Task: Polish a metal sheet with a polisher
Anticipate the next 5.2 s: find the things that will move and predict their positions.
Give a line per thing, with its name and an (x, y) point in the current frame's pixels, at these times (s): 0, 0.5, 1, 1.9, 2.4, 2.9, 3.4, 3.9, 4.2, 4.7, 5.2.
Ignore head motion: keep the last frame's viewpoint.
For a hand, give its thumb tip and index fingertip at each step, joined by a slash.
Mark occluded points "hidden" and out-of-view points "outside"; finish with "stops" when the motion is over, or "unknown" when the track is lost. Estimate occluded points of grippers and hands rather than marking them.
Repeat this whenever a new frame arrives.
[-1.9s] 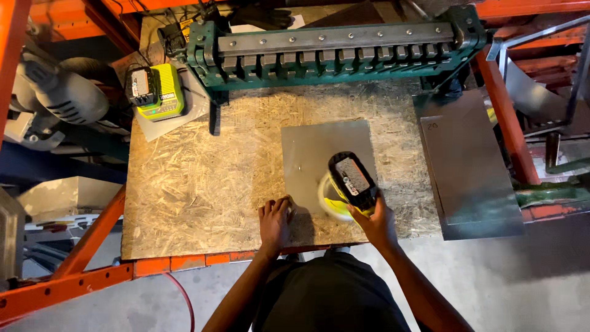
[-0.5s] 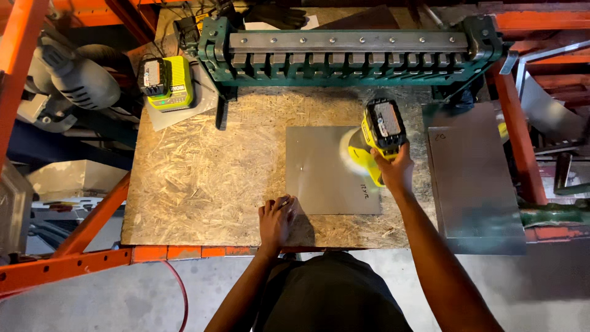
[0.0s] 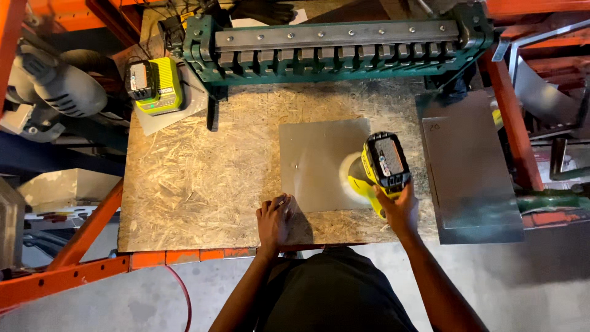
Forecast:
yellow-green cordless polisher with black battery: (376, 173) (359, 181) (351, 145) (336, 161) (329, 183) (318, 154) (314, 124) (299, 125) (300, 141) (300, 175) (315, 185)
left hand: (291, 213)/(290, 200) (290, 214)/(290, 199) (289, 214)/(290, 199) (290, 213)/(289, 196) (291, 211)/(286, 195) (289, 211)/(282, 195) (292, 212)/(285, 195) (290, 213)/(283, 195) (289, 213)/(274, 196) (277, 216)/(266, 201) (283, 212)/(279, 199)
right hand: (374, 186)/(393, 177) (357, 194)/(377, 183) (344, 154)/(364, 144) (330, 174)/(347, 157) (328, 201)/(348, 183) (313, 168)/(330, 156) (308, 135)/(328, 121) (296, 138)/(313, 124) (294, 154)/(313, 137) (299, 192)/(317, 171) (316, 201)/(333, 186)

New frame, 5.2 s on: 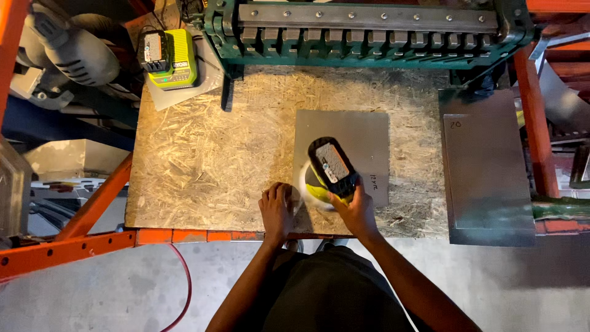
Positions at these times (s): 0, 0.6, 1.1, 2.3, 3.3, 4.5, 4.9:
yellow-green cordless polisher with black battery: (328, 174) (317, 129) (335, 107) (341, 179) (355, 111) (365, 178) (378, 158)
left hand: (291, 199)/(288, 186) (292, 204)/(298, 190) stops
right hand: (329, 191)/(347, 177) (315, 142)/(333, 124) (328, 119)/(348, 107) (341, 200)/(360, 183) (349, 122)/(370, 110) (364, 195)/(383, 184) (373, 174)/(393, 163)

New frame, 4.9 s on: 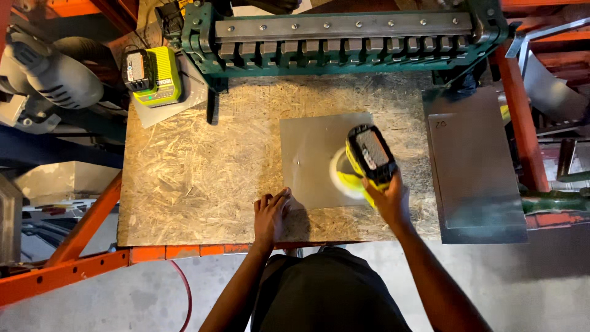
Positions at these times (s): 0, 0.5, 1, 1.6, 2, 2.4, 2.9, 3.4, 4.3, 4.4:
yellow-green cordless polisher with black battery: (364, 163) (381, 118) (375, 115) (388, 164) (381, 183) (370, 170) (377, 141) (372, 163) (371, 166) (365, 167)
right hand: (360, 180)/(379, 167) (375, 131)/(395, 122) (377, 125)/(393, 114) (378, 179)/(398, 160) (375, 201)/(397, 185) (364, 183)/(384, 173) (377, 151)/(397, 142) (367, 182)/(386, 168) (366, 178)/(384, 168) (360, 183)/(380, 168)

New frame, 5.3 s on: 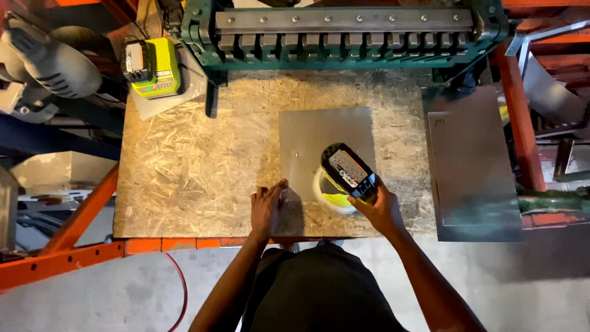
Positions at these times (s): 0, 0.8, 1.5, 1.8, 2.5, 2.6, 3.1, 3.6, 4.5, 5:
yellow-green cordless polisher with black battery: (345, 179) (343, 160) (302, 169) (300, 176) (315, 146) (315, 138) (317, 136) (316, 145) (343, 136) (362, 135)
left hand: (285, 199)/(287, 187) (285, 201)/(286, 186) (255, 201)/(256, 189) (254, 200)/(255, 188) (274, 209)/(280, 204) (275, 209)/(278, 204) (271, 208)/(277, 200) (270, 208)/(277, 199) (272, 208)/(279, 198) (275, 210)/(280, 200)
right hand: (345, 196)/(363, 177) (339, 176)/(358, 162) (301, 189)/(320, 172) (300, 196)/(316, 178) (316, 163)/(328, 152) (308, 152)/(325, 139) (313, 155)/(335, 137) (316, 160)/(336, 147) (338, 151)/(358, 140) (359, 145)/(378, 141)

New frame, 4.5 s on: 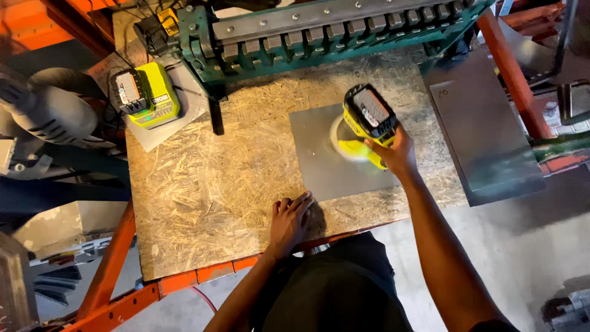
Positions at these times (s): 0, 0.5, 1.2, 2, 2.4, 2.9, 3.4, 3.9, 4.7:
yellow-green cordless polisher with black battery: (365, 124) (382, 119) (391, 110) (374, 98) (354, 101) (320, 112) (313, 119) (326, 129) (364, 111)
right hand: (364, 139)/(380, 124) (381, 129)/(398, 121) (396, 124)/(408, 109) (378, 108)/(389, 93) (361, 116)/(368, 98) (329, 126)/(333, 104) (322, 131)/(325, 107) (337, 142)/(339, 115) (370, 127)/(378, 105)

